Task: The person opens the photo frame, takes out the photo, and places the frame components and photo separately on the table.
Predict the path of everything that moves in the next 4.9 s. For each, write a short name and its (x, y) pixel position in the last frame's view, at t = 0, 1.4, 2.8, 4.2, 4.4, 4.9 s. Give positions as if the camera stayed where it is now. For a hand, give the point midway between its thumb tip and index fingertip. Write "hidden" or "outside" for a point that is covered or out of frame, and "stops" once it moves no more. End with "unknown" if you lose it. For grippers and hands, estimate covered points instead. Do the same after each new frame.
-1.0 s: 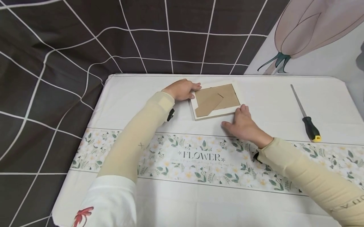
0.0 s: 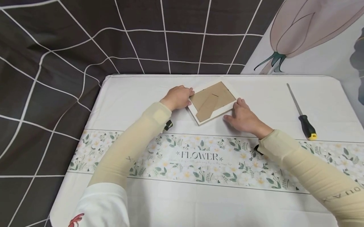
left hand: (195, 97) (200, 122) (208, 122) (198, 98) stops
right hand: (234, 109) (232, 95) (228, 88) (220, 102) (218, 104) (216, 106)

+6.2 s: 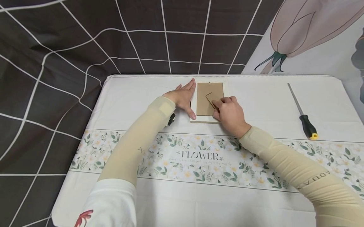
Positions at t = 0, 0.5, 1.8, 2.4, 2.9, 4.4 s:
right hand: (219, 104) (219, 104) (219, 103) (219, 103) (218, 104) (225, 81)

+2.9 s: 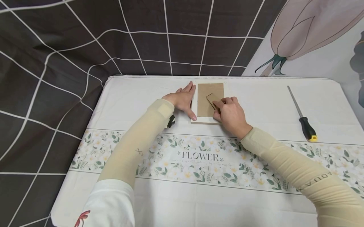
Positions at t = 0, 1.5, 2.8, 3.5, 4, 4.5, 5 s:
cream wooden photo frame: (210, 102) (211, 102) (214, 92) (212, 91) (216, 91) (221, 91) (222, 92)
brown backing board with stand: (210, 100) (211, 100) (216, 93) (218, 97) (221, 108) (222, 119) hidden
left hand: (198, 101) (197, 115) (204, 99) (215, 98) (221, 99) (221, 101) (204, 97)
right hand: (219, 105) (226, 83) (227, 79) (221, 77) (222, 72) (224, 74) (231, 74)

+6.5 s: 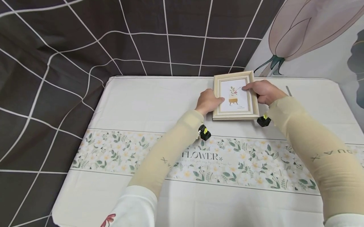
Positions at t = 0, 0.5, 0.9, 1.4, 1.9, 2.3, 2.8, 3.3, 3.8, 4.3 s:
cream wooden photo frame: (235, 96) (237, 99) (238, 100) (237, 100) (236, 100) (234, 99) (210, 97) (180, 97) (163, 98) (162, 99)
left hand: (222, 98) (225, 101) (226, 102) (225, 102) (225, 103) (223, 100) (198, 96) (169, 98) (152, 98) (148, 99)
right hand: (246, 85) (249, 91) (251, 94) (252, 94) (253, 93) (250, 93) (231, 89) (196, 93) (177, 96) (175, 96)

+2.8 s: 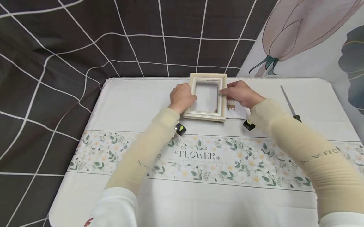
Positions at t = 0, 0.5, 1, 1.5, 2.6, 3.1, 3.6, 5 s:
cream wooden photo frame: (206, 97) (176, 97) (160, 99) stops
clear glass pane: hidden hidden hidden hidden hidden (236, 102) (244, 102) (265, 102)
left hand: (195, 96) (166, 99) (149, 99) (145, 100) (217, 104) (222, 109) unknown
right hand: (227, 89) (192, 94) (174, 97) (172, 97) (224, 93) (226, 104) (234, 105) (259, 102)

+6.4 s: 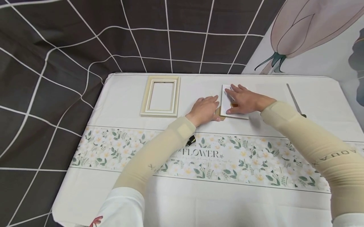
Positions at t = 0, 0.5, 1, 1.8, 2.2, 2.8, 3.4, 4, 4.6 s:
brown backing board with stand: (221, 112) (223, 114) (225, 114) (230, 102) (230, 102) (221, 101) (212, 100) (201, 98) (205, 98)
white photo with plant print: (234, 101) (234, 100) (234, 100) (245, 99) (246, 99) (246, 100) (241, 99) stops
left hand: (223, 113) (222, 116) (225, 115) (223, 117) (232, 102) unknown
right hand: (228, 101) (228, 102) (229, 104) (246, 103) (247, 103) (247, 103) (240, 104) (238, 105) (236, 104)

